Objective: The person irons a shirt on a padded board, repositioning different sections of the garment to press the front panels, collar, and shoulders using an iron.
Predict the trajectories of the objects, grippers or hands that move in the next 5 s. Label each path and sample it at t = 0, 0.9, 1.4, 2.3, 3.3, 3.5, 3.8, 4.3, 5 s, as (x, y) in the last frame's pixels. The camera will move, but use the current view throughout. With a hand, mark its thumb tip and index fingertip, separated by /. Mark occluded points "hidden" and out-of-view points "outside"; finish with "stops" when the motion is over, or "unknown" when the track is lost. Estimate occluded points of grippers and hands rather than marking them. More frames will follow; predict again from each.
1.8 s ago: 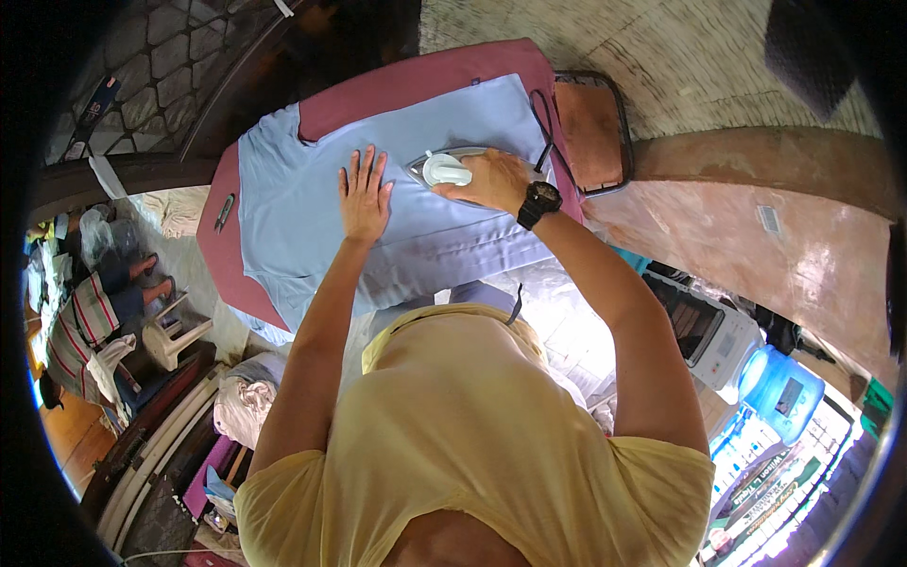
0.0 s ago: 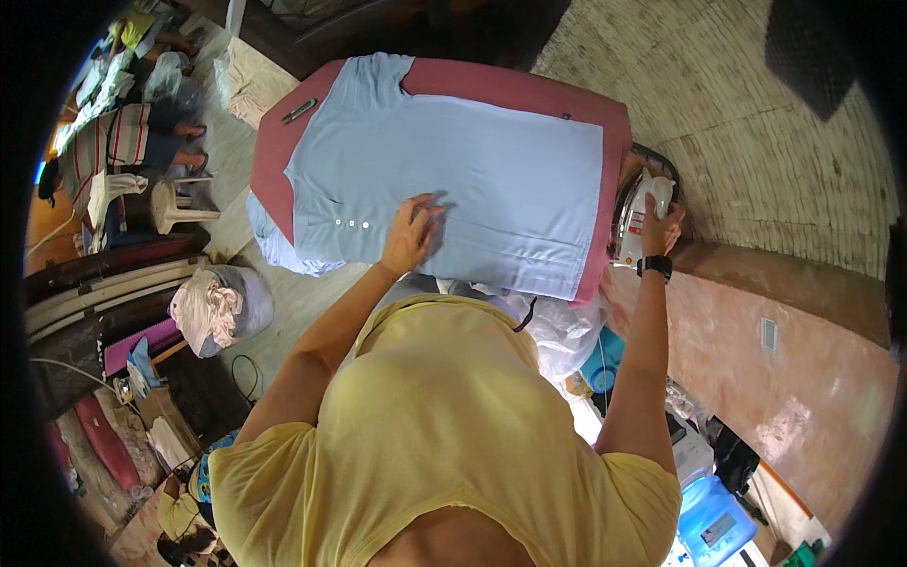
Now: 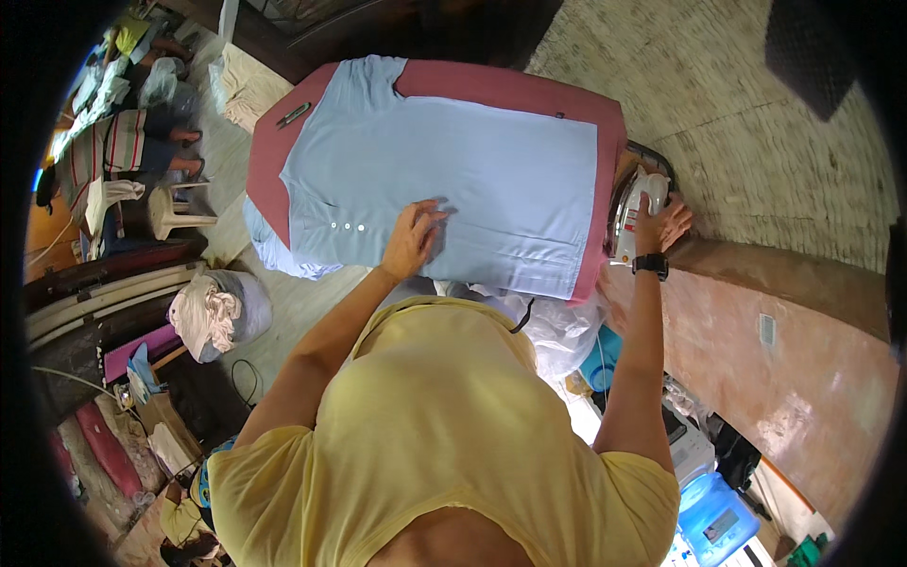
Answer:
light blue buttoned shirt: (435, 190) (435, 191) (397, 190) (331, 200) (301, 158) (281, 129) (433, 225) (445, 216) (451, 198)
left hand: (434, 227)/(444, 211) (489, 268)/(489, 251) (425, 235)/(417, 221) (407, 250)/(417, 254) unknown
right hand: (648, 194)/(670, 200) (563, 123)/(567, 111) (431, 52)/(406, 37) outside unknown

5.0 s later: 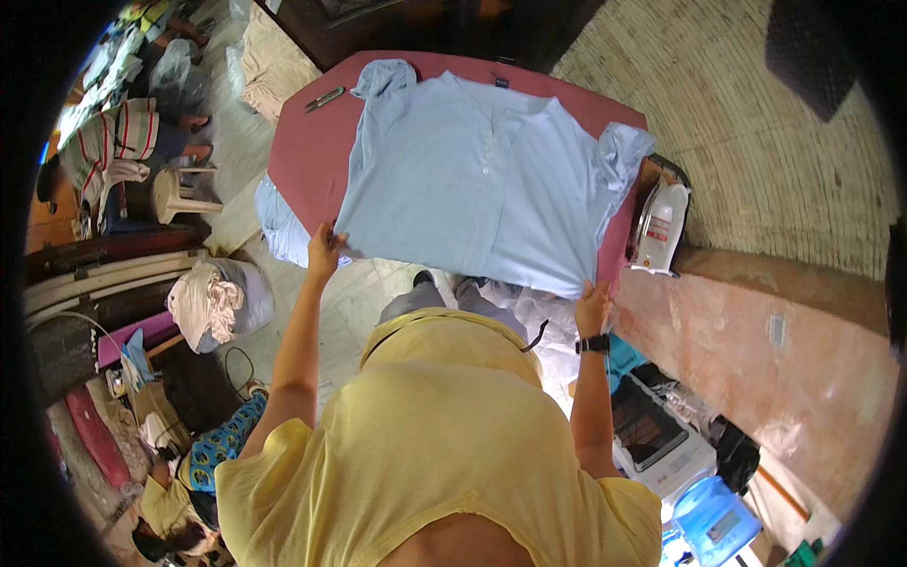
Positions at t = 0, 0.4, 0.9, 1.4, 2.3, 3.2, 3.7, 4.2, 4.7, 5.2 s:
white clothes iron: (659, 227) (659, 227) (659, 227) (659, 227) (659, 227) (659, 228) (630, 225) (571, 192) (576, 173) (569, 155)
light blue buttoned shirt: (479, 196) (467, 198) (442, 191) (451, 200) (485, 208) (495, 211) (495, 212) (486, 203) stops
left hand: (346, 239)/(336, 238) (349, 140)/(333, 142) (285, 158)/(275, 163) (396, 116)/(388, 113) (541, 137)/(552, 123) (566, 171)/(570, 138) (563, 153)/(575, 146) (545, 127)/(549, 119) (538, 123)/(538, 112) (533, 112)/(536, 106)
right hand: (579, 284)/(592, 284) (514, 171)/(522, 159) (450, 106)/(463, 84) (448, 107)/(461, 93) (582, 162)/(597, 154) (670, 197)/(688, 211) (631, 196)/(655, 202) (561, 163)/(590, 174) (564, 143)/(595, 156) (554, 127)/(583, 133)

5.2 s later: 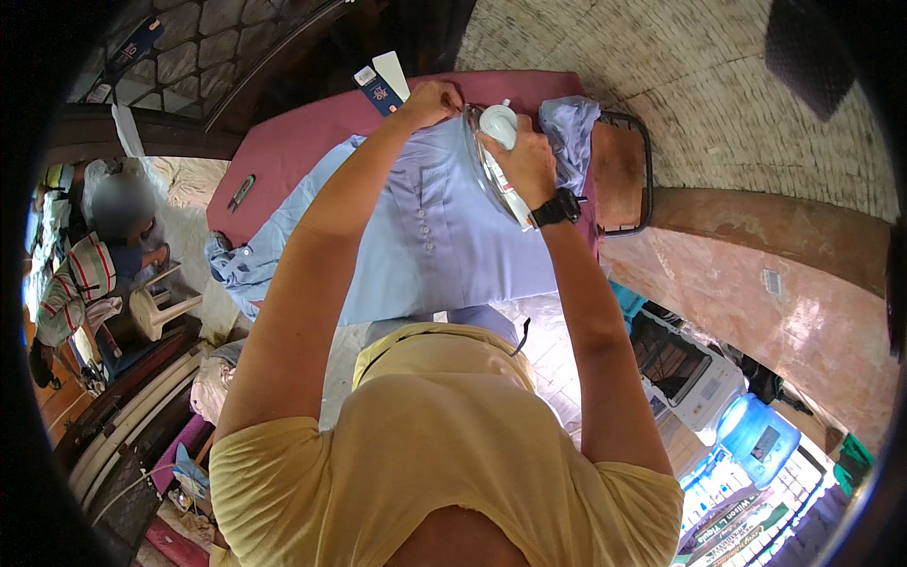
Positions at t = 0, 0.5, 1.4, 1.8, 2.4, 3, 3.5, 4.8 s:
white clothes iron: (507, 160) (485, 139) (470, 182) (465, 174) (466, 176) (464, 187) (427, 191) (363, 170)
light blue buttoned shirt: (437, 234) (431, 240) (430, 240) (430, 243) (430, 242) (430, 242) (424, 245) (420, 244)
left hand: (455, 113)/(456, 105) (433, 168)/(424, 162) (398, 162)/(393, 156) (406, 179)/(400, 172) (416, 200)/(411, 186) (434, 224)/(429, 203) (351, 146)/(338, 135) (310, 190)/(300, 190)
right hand: (481, 135)/(515, 126) (458, 122)/(488, 105) (444, 179)/(462, 145) (442, 172)/(461, 145) (441, 176)/(456, 143) (443, 186)/(458, 154) (406, 195)/(416, 158) (334, 177)/(348, 141)

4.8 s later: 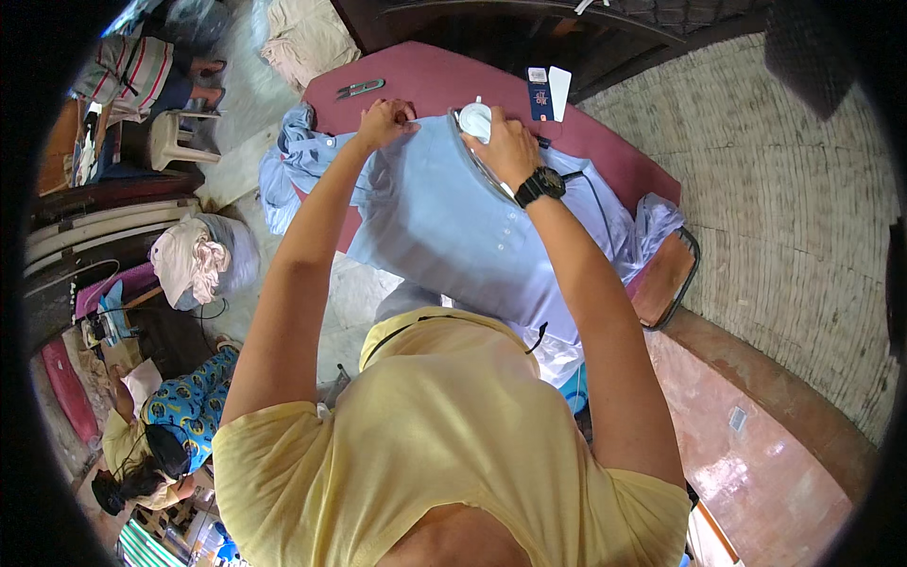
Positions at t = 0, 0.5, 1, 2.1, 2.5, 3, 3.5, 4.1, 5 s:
white clothes iron: (489, 147) (568, 213) (596, 187) (586, 163) (572, 145) (547, 130) (549, 129) (587, 186) (596, 181)
navy and white hang tags: (547, 94) (547, 94) (549, 93) (512, 197) stops
left hand: (416, 129)/(406, 123) (479, 88)/(470, 75) (555, 94)/(534, 56) (489, 117)/(483, 101) (487, 116)/(481, 112) (471, 102)/(470, 99) (476, 100)/(473, 99) (486, 126)/(477, 113) (496, 130)/(486, 116)
right hand: (463, 135)/(492, 116) (547, 198)/(572, 177) (589, 162)/(616, 166) (569, 164)/(576, 132) (553, 145)/(558, 115) (532, 130)/(537, 99) (535, 128)/(541, 95) (577, 166)/(603, 155) (581, 157)/(610, 149)

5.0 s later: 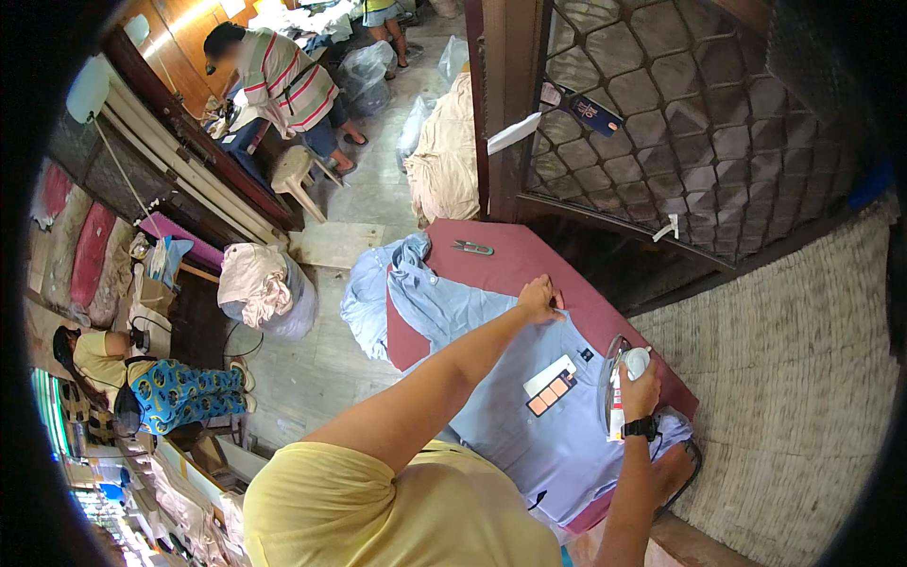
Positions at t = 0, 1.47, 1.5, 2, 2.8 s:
white clothes iron: (626, 388) (515, 362) (512, 356) (537, 327) (548, 317)
left hand: (562, 324)/(559, 310) (563, 307)/(562, 297) (561, 305)/(560, 295) (511, 291)/(505, 289) (509, 297)/(502, 292)
right hand: (621, 366)/(647, 363) (536, 336)/(558, 342) (531, 332)/(554, 339) (556, 301)/(576, 313) (565, 286)/(584, 301)

